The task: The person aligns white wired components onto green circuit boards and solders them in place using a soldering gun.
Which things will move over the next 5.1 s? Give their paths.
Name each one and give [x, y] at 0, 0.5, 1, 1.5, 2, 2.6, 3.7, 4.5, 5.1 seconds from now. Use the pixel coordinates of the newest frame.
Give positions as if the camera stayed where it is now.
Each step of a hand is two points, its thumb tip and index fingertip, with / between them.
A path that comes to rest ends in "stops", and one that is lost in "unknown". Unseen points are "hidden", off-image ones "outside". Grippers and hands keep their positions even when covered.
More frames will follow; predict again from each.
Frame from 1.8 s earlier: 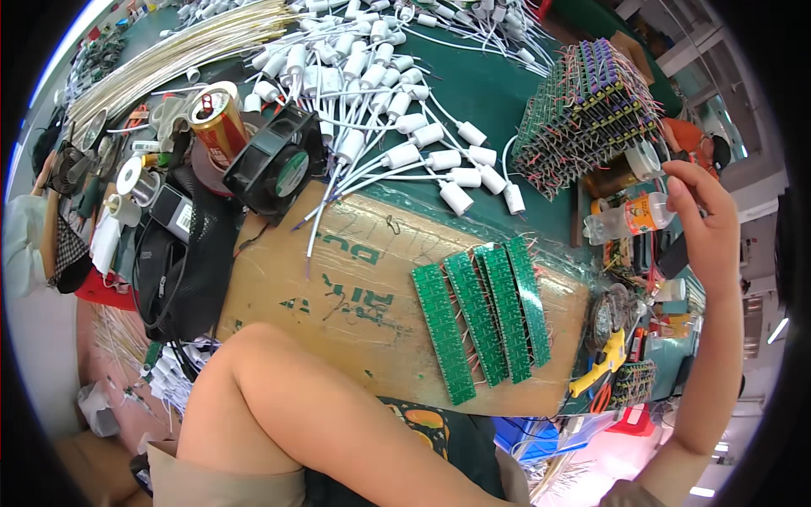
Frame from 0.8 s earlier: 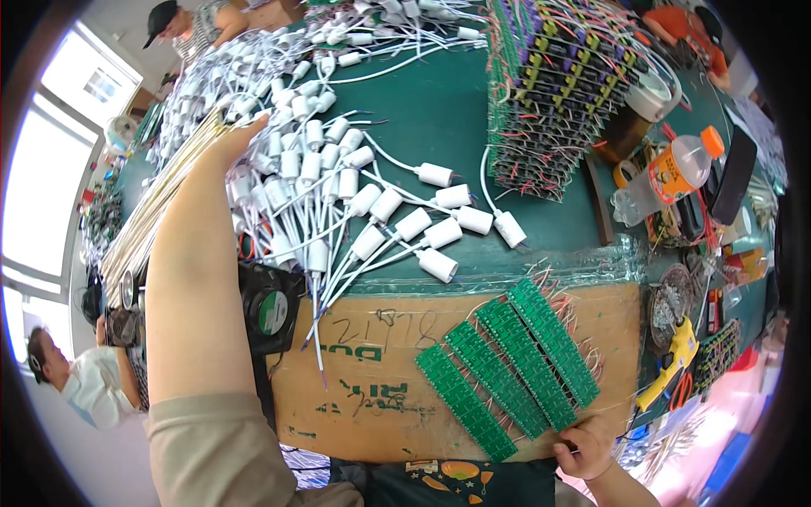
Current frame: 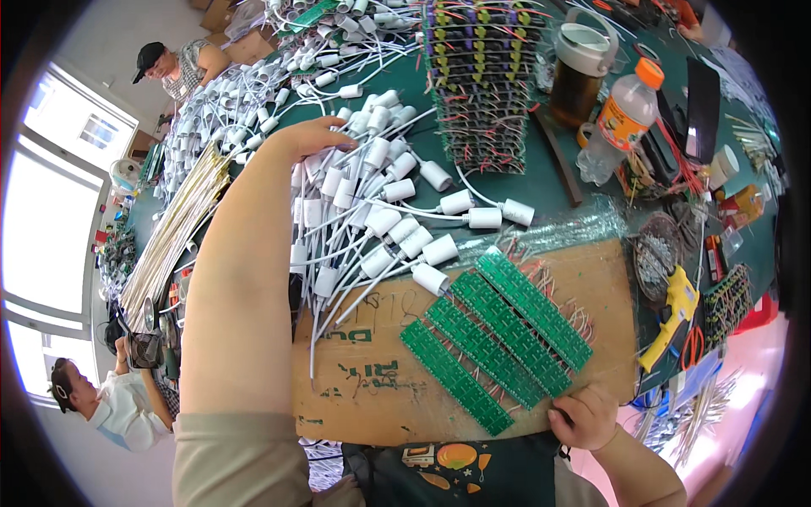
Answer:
yellow soldering gun: [679, 304] [679, 304] [679, 304] [679, 304] [679, 304] [681, 303] [501, 401] [530, 390] [575, 392]
bunch of white wired sockets: [355, 171] [359, 188] [353, 201] stops
white wired socket: [517, 212] [517, 212] [517, 212] [517, 212] [540, 174] [387, 395] hidden [394, 356] [401, 353]
left hand: [354, 145]/[344, 127] [369, 139]/[359, 112] [276, 263]/[270, 237] [499, 221]/[496, 201] [549, 185]/[548, 157] [408, 401]/[400, 375] [389, 369]/[386, 347] [399, 350]/[393, 344] [404, 347]/[396, 344]
right hand: [553, 410]/[559, 404] [556, 408]/[560, 400] [560, 406]/[566, 397] [571, 411]/[577, 402] [681, 331]/[683, 326] [666, 322]/[670, 322] [525, 450]/[524, 406] [560, 430]/[566, 387] unknown

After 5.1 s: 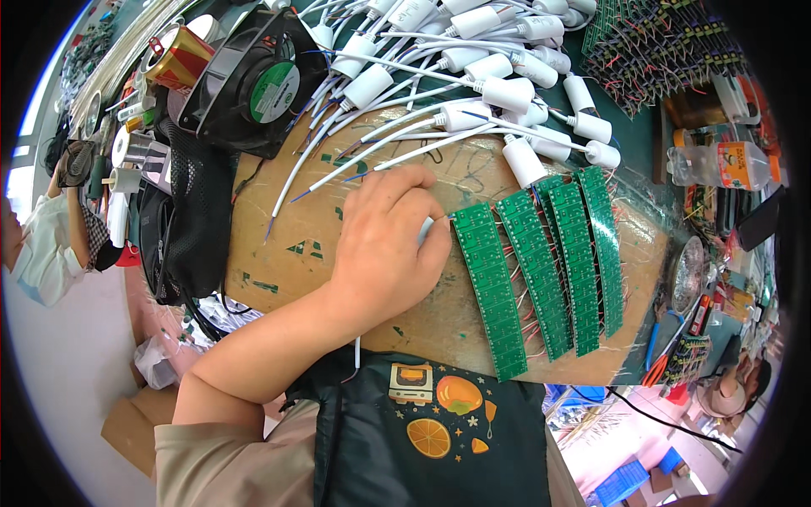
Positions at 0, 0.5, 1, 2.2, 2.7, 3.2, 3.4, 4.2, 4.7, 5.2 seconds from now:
yellow soldering gun: [681, 371] [712, 383] [562, 340] [562, 336] [562, 333] [561, 331] [564, 333] [575, 346] [584, 353] [624, 378]
white wired socket: [424, 229] [424, 229] [425, 233] [425, 233] [425, 231] [424, 231] [424, 232] [422, 233] [413, 199] [410, 201]

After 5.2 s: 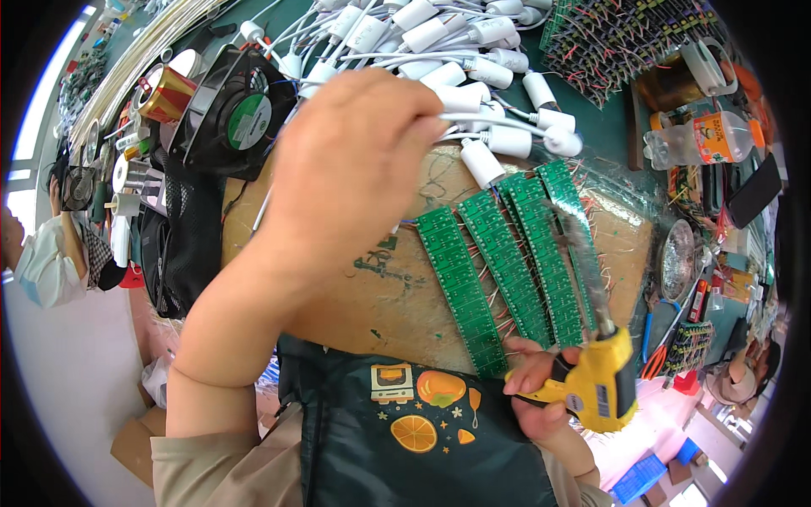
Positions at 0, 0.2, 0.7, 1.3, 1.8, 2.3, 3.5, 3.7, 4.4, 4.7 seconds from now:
yellow soldering gun: [602, 368] [633, 378] [599, 355] [580, 355] [549, 354] [549, 350] [550, 350] stops
white wired socket: [563, 141] [567, 183] [392, 341] [386, 276] [393, 254] [395, 252] stops
left hand: [424, 128]/[421, 117] [313, 224]/[307, 215] [369, 361]/[381, 329] [381, 300]/[404, 281] [401, 268]/[421, 247] [401, 268]/[420, 246] [401, 267]/[421, 246] [405, 267]/[421, 245] stops
right hand: [557, 416]/[566, 335] [580, 426]/[602, 343] [555, 411]/[561, 324] [531, 408]/[537, 323] [500, 403]/[503, 381] [498, 397]/[502, 398] [506, 398]/[507, 389] [507, 396]/[509, 389] [513, 399]/[512, 390] [516, 403]/[513, 389]

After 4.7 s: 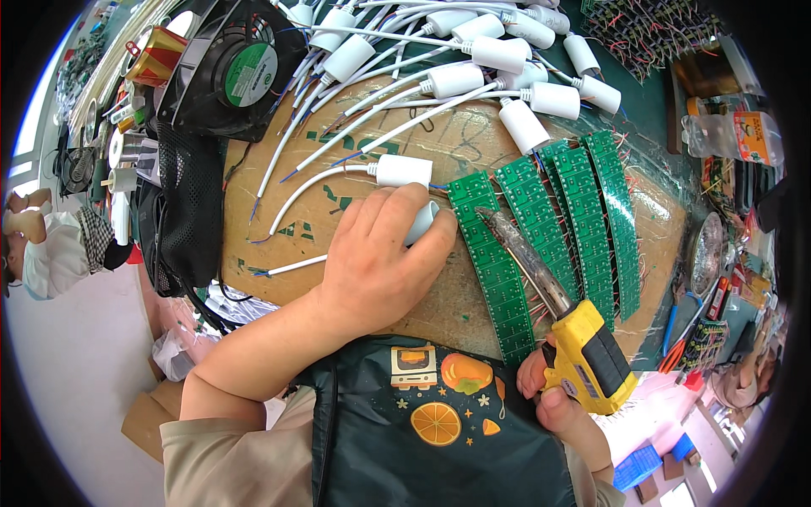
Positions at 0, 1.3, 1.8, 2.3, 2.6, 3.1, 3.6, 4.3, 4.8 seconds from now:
yellow soldering gun: [583, 342] [587, 339] [616, 349] [621, 346] [609, 350] [601, 349] [579, 352] stops
white wired socket: [422, 221] [417, 204] stops
white wired socket: [521, 76] [521, 76] [514, 75] [424, 258] [433, 270] [416, 251] [423, 242] [425, 236] [424, 234]
left hand: [430, 245]/[445, 217] [423, 184]/[408, 144] [417, 115]/[407, 106] [336, 272]/[333, 248] [423, 303]/[456, 274] [415, 269]/[452, 240] [422, 255]/[459, 236] [435, 258]/[451, 231] [435, 246]/[451, 232]
right hand: [540, 396]/[537, 378] [540, 393]/[548, 313] [570, 396]/[582, 319] [579, 398]/[585, 317] [561, 403]/[571, 318] [555, 401]/[563, 316] [528, 396]/[532, 377] [519, 395]/[523, 391] [527, 391]/[528, 394]

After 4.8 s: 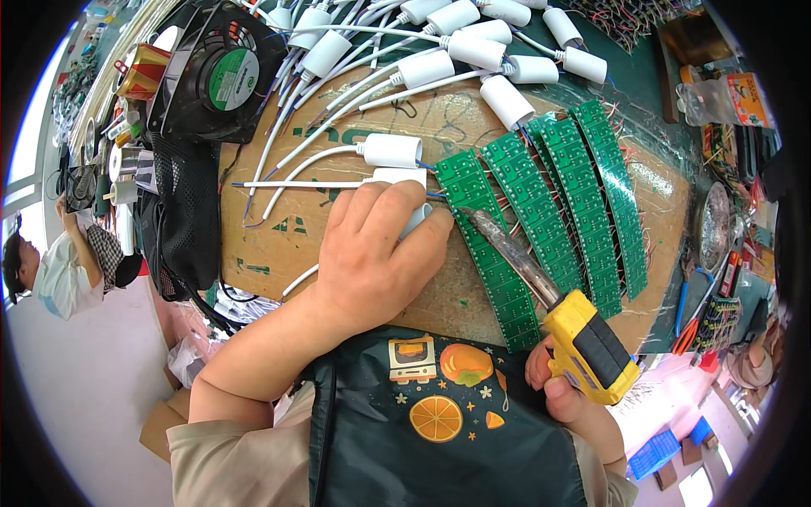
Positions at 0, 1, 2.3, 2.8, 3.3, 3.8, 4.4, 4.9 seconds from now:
yellow soldering gun: [582, 333] [586, 336] [580, 333] [598, 332] stops
white wired socket: [417, 221] [418, 219] [421, 224] [419, 224] [414, 226] [432, 229] [438, 177] [423, 199]
left hand: [429, 232]/[442, 216] [428, 234]/[442, 216] [432, 236]/[440, 222] [431, 237]/[439, 223] [428, 236]/[437, 220] [392, 262]/[422, 234] [475, 70]/[498, 38] [464, 216]/[551, 185]
right hand: [534, 379]/[536, 382] [541, 385]/[543, 373] [533, 378]/[534, 378] [565, 391]/[558, 314] stops

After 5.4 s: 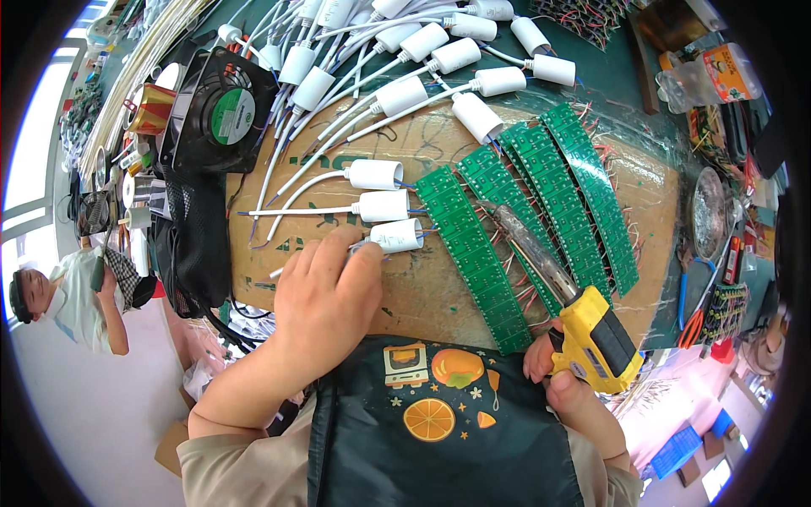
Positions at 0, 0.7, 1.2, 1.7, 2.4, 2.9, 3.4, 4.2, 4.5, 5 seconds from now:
yellow soldering gun: [592, 328] [592, 328] [594, 327] [593, 331] [589, 340] [580, 345] [577, 341] [587, 342] [585, 345] [581, 346]
white wired socket: [397, 236] [401, 241] [424, 205] [423, 191] stops
left hand: [367, 271]/[374, 252] [355, 266]/[371, 242] [395, 227]/[407, 193] [427, 257]/[425, 233] [422, 262]/[421, 249] [424, 251]/[424, 244] [423, 250]/[425, 245] unknown
right hand: [553, 387]/[547, 311] [555, 389]/[548, 310] [554, 387]/[552, 306] [550, 391]/[551, 307] [549, 398]/[547, 334] [541, 391]/[543, 384] [538, 387]/[541, 386] [555, 397]/[544, 359] [552, 399]/[546, 368] [551, 397]/[545, 377]

